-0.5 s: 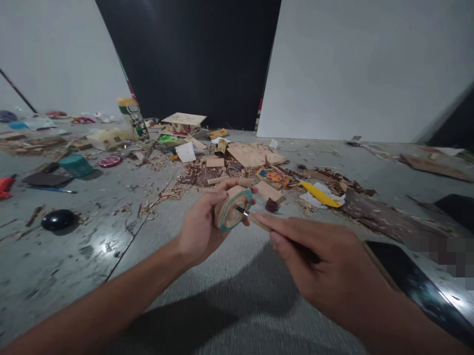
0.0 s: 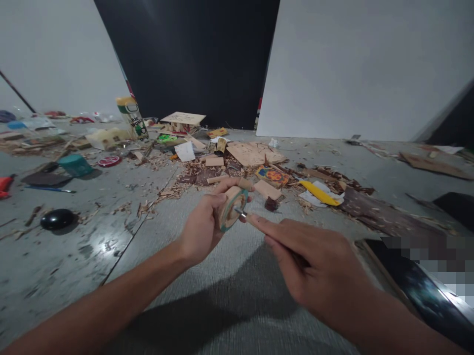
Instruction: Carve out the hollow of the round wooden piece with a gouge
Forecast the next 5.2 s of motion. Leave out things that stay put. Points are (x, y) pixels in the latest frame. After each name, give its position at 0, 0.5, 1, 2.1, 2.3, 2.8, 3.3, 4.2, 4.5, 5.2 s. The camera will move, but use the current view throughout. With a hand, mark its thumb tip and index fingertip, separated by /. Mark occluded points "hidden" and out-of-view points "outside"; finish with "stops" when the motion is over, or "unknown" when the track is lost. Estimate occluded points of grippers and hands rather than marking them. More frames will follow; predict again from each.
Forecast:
left hand: (230, 197)/(250, 188) (229, 195)/(248, 190) (223, 189)/(250, 185) (228, 188)/(250, 186) (231, 190)/(251, 187) (232, 190)/(247, 190) (228, 186)/(246, 186) (236, 194)/(248, 198) (233, 194)/(249, 198) (236, 199)/(245, 202)
right hand: (274, 239)/(245, 218) (267, 232)/(244, 217) (267, 227)/(245, 213) (278, 231)/(251, 216) (279, 234)/(250, 220) (274, 238)/(245, 223) (275, 232)/(246, 219) (270, 234)/(241, 220) (276, 243)/(244, 226) (271, 246)/(242, 228)

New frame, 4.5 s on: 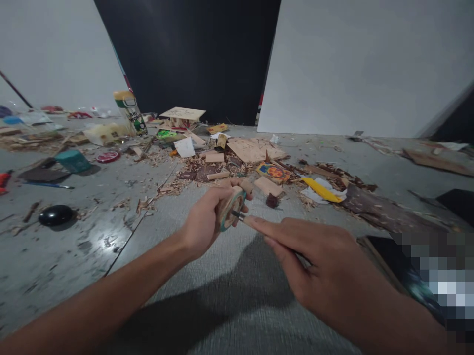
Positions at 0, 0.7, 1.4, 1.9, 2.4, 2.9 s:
wooden-handled carving gouge: (256, 228) (254, 229) (250, 225) (258, 217) (255, 229) (256, 234)
right hand: (278, 240)/(244, 223) (272, 243)/(242, 224) (267, 238)/(242, 223) (265, 223)/(246, 212) (274, 239)/(244, 224) (276, 248)/(244, 230)

